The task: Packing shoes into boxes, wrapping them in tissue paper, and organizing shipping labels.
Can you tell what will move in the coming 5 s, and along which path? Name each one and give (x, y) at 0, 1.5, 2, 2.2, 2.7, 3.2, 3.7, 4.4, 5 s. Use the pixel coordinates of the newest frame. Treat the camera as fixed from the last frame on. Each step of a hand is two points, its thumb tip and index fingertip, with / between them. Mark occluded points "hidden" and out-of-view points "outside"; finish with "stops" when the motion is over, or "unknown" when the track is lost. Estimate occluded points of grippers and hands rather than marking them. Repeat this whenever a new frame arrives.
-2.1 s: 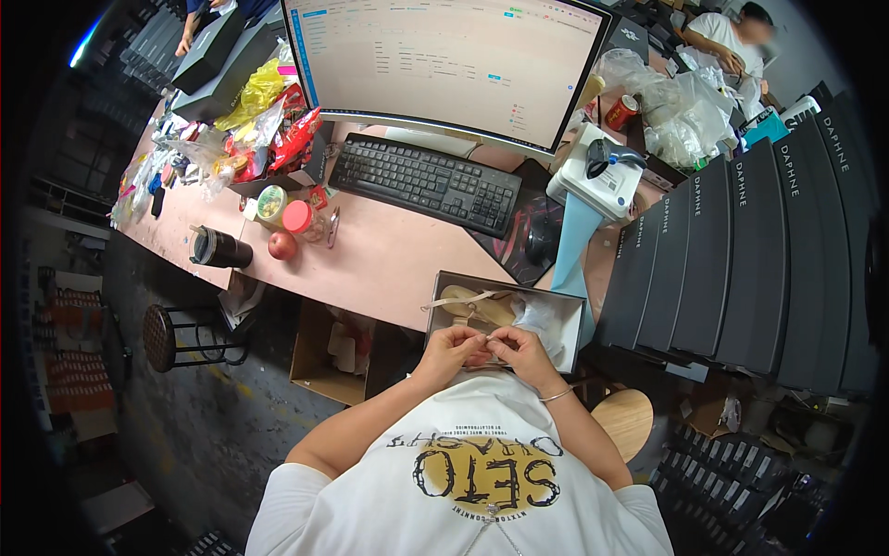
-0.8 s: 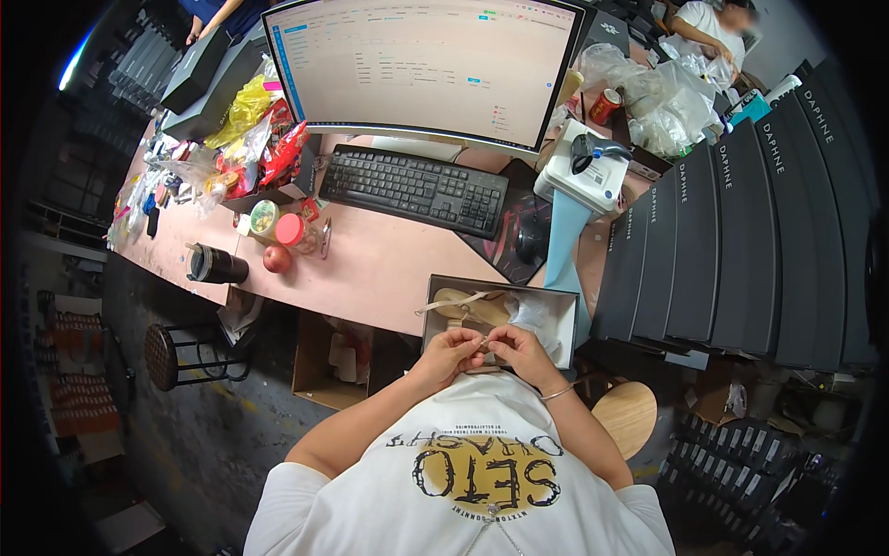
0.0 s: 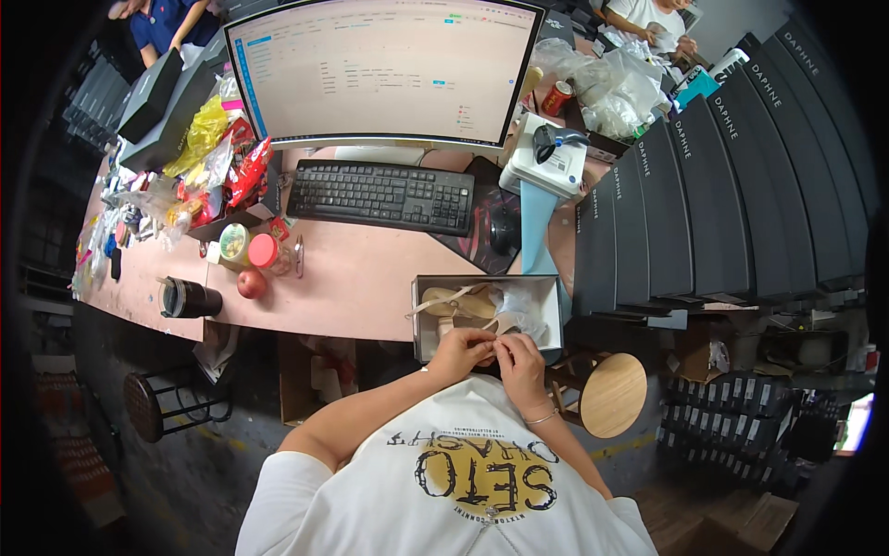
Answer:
left hand: (493, 344)/(497, 341) (494, 342)/(499, 340) (493, 337)/(498, 335) (493, 337)/(499, 335) (493, 345)/(497, 341) (475, 331)/(482, 312) (478, 331)/(475, 322) (484, 330)/(487, 328) (481, 335)/(484, 327)
right hand: (501, 342)/(504, 338) (518, 337)/(513, 339) (520, 336)/(513, 338) (520, 336)/(514, 337) (503, 343)/(506, 342) (486, 334)/(480, 323) (482, 329)/(483, 326) (495, 325)/(491, 318) (491, 333)/(491, 334)

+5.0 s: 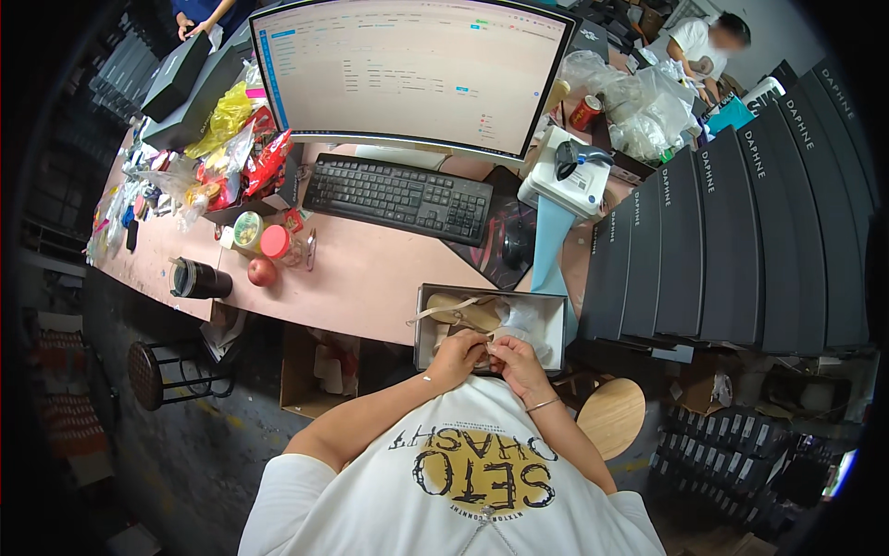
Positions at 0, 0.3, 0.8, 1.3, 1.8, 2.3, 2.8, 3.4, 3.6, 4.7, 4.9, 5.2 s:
dark gray shoe box with white interior: (492, 329) (492, 329) (492, 329) (494, 332) (473, 311) (591, 447) (640, 490) (712, 432) (721, 406) (743, 293) stops
shoe box lid: hidden hidden hidden hidden hidden hidden (626, 522) (717, 450) (728, 420) (768, 299) stops
beige block-heel sandal: (489, 347) (490, 347) (490, 346) (485, 348) (485, 348) (485, 348) (485, 348) (485, 348) (485, 348) (743, 279) (769, 296) (765, 299)
left hand: (482, 347)/(486, 340) (482, 348)/(485, 341) (485, 354)/(488, 346) (435, 302)/(422, 264) (406, 286)/(419, 287) (545, 429)/(547, 433) (619, 479)/(613, 481) (690, 446)/(685, 444) (697, 432)/(692, 428) (742, 314)/(741, 304) (745, 300)/(743, 290) (762, 294)/(761, 286)
right hand: (492, 347)/(492, 347) (491, 345)/(491, 345) (486, 334)/(484, 335) (566, 329)/(560, 327) (485, 425)/(482, 415) (558, 489)/(570, 469) (609, 520)/(621, 520) (705, 466)/(714, 461) (724, 439)/(728, 433) (741, 300)/(741, 296) (772, 299)/(769, 302) (765, 296)/(763, 294)

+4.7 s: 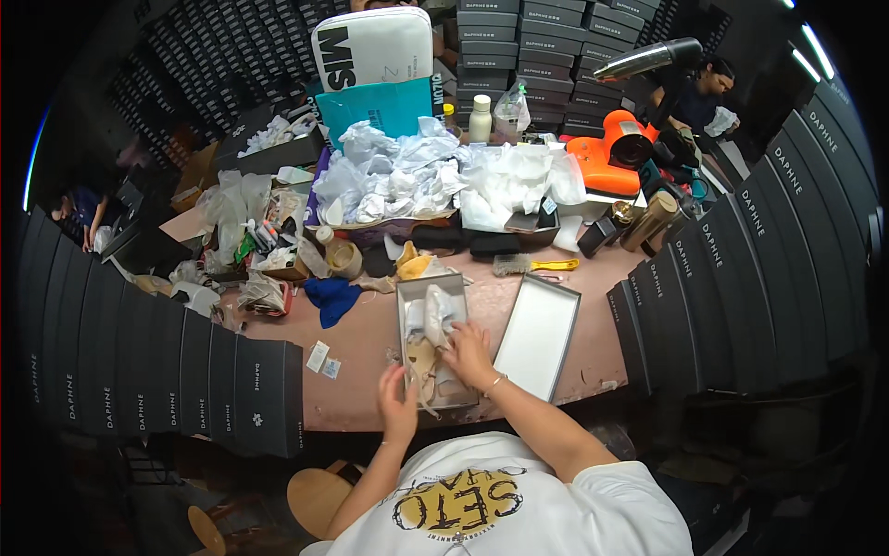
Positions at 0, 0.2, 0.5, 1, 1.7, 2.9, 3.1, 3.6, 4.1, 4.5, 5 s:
beige block-heel sandal: (439, 320) (490, 332) (542, 323) (527, 321) (527, 321) (497, 353) (486, 366) (496, 355) (516, 340) (464, 329) (500, 340)
white tissue shoe bag: hidden hidden hidden (506, 147) (425, 321) (408, 288) (401, 297) (436, 320) (493, 324) (446, 318) (486, 325)
left hand: (414, 385)/(406, 369) (401, 363)/(393, 349) (483, 331)/(478, 316) (474, 346)/(461, 332) (413, 336)/(409, 315) (435, 311)/(436, 296) (427, 318)/(434, 300) (451, 326)/(458, 307) (504, 399)/(526, 378) (430, 350)/(445, 345) (472, 389)/(458, 341)
right hand: (447, 353)/(456, 345) (514, 330)/(515, 336) (541, 317)/(548, 312) (498, 176)/(505, 174) (455, 326)/(456, 317) (503, 366)/(494, 340) (515, 372)/(489, 353) (523, 355)/(499, 348) (505, 331)/(503, 310) (445, 361)/(451, 327) (518, 332)/(509, 321)

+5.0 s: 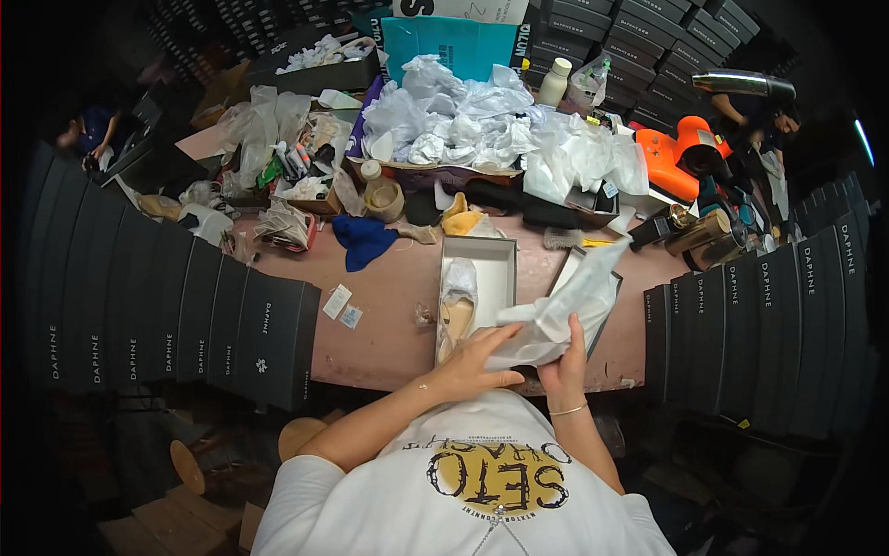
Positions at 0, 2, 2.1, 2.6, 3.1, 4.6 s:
dark gray shoe box with white interior: (476, 303) (561, 291) (541, 314) (482, 306) (474, 302) (474, 302)
beige block-heel sandal: (457, 306) (328, 318) (341, 312) (326, 300) (328, 316) (389, 289)
white tissue shoe bag: (560, 311) (546, 329) stops
left hand: (514, 370)/(507, 314) (321, 343)/(327, 317) (331, 333)/(340, 308) (321, 326)/(328, 299) (319, 341)/(325, 314) (374, 312)/(401, 297)
right hand: (571, 318)/(560, 302) (637, 355)/(603, 333) (598, 361)/(585, 344) (469, 393)/(482, 384) (409, 323)/(410, 322) (466, 216)/(467, 205)

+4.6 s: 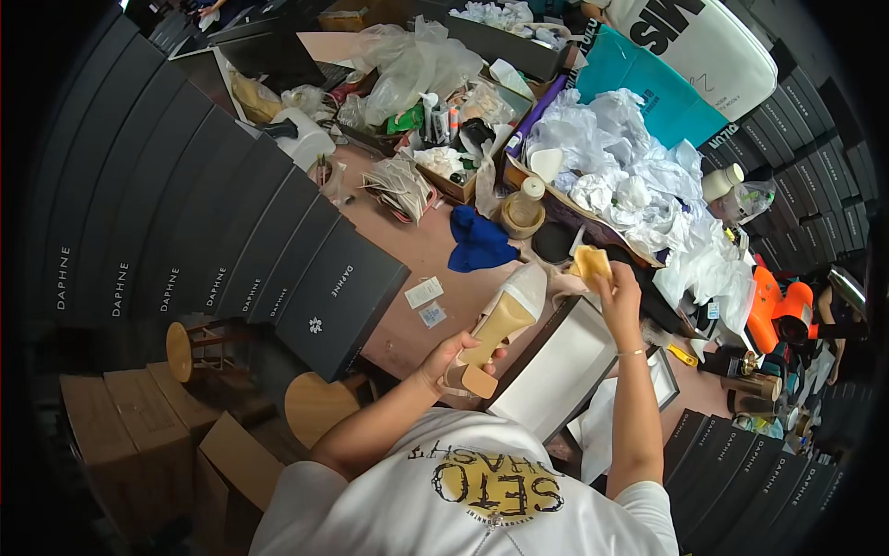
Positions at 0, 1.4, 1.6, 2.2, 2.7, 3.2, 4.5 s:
beige block-heel sandal: (500, 327) (494, 417) (485, 409) (527, 381) (519, 410) (513, 412) (535, 437)
yellow and white cleaning cloth: (589, 267) (492, 413) (517, 403) (544, 188) (603, 240) (546, 191) (487, 429)
small clear bottle with white cap: (528, 200) (528, 200) (528, 200) (526, 198) (578, 209) (526, 206) (528, 203)
left hand: (474, 341)/(503, 333) (478, 449)/(484, 416) (484, 433)/(486, 400) (503, 403)/(512, 368) (495, 431)/(505, 393) (479, 444)/(489, 418) (489, 468)/(501, 434)
right hand: (596, 280)/(601, 268) (491, 427)/(491, 399) (511, 395)/(507, 379) (534, 201)/(536, 183) (613, 217)/(628, 213) (532, 196)/(537, 184) (482, 449)/(489, 440)

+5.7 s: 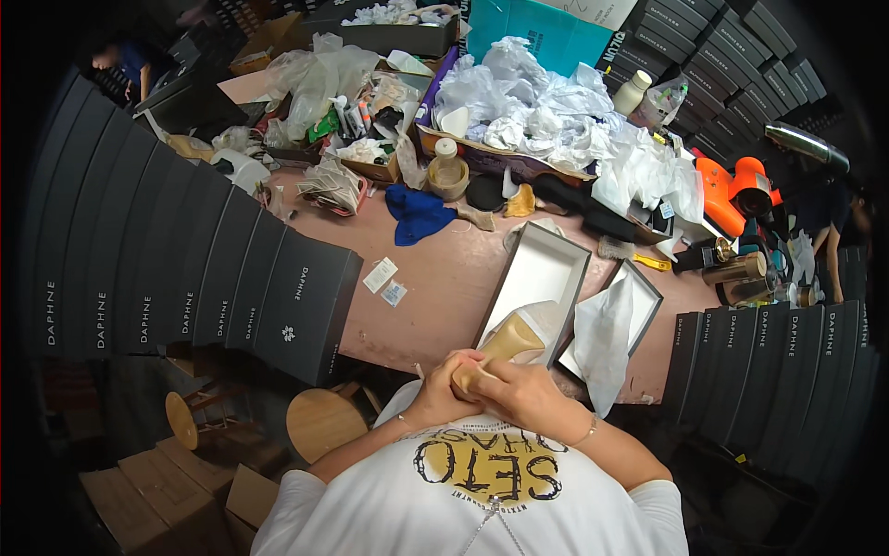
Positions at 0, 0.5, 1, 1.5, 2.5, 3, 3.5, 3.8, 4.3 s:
beige block-heel sandal: (506, 346) (481, 317) (435, 289) (464, 264) (646, 372) (677, 337) (560, 379) (565, 399) (586, 419)
white tissue shoe bag: hidden hidden hidden hidden (676, 196) (672, 242) (578, 326) (589, 333) (613, 376)
yellow and white cleaning cloth: (472, 377) (512, 382) (473, 310) (478, 287) (485, 243) stops
left hand: (487, 405)/(477, 365) (472, 379)/(459, 354) (447, 355)/(424, 337) (469, 344)/(437, 327) (695, 231)/(687, 216) (631, 270)/(637, 246) (522, 327)/(531, 303) (575, 321)/(581, 313) (576, 354)/(591, 347)
right hand: (483, 400)/(472, 382) (513, 394)/(515, 385) (475, 324)/(475, 316) (472, 305)/(446, 279) (621, 402)/(621, 395) (692, 379)/(658, 344) (563, 394)/(551, 378) (579, 424)/(555, 396) (605, 433)/(579, 414)

